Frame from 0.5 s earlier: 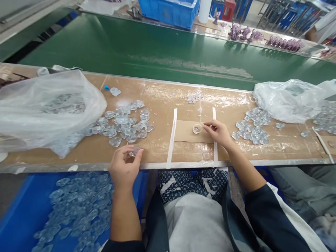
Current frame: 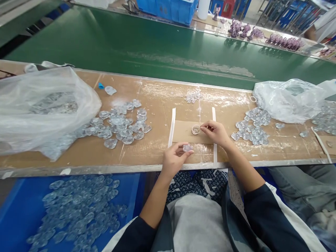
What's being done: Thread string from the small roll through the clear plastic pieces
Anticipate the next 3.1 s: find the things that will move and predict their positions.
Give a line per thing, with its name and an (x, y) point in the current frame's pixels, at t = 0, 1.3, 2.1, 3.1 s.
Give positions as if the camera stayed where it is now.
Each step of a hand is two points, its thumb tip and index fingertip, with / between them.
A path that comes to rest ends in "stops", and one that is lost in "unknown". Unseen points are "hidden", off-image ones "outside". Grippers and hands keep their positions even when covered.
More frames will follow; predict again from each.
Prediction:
clear plastic piece: (187, 148) (194, 146) stops
thin applicator stick: (200, 127) (201, 143) (202, 107) (198, 130)
left hand: (192, 151)/(187, 144) (198, 149)/(195, 143) stops
right hand: (200, 127)/(201, 129) (204, 140)/(205, 143) (201, 109)/(199, 110) (199, 130)/(197, 131)

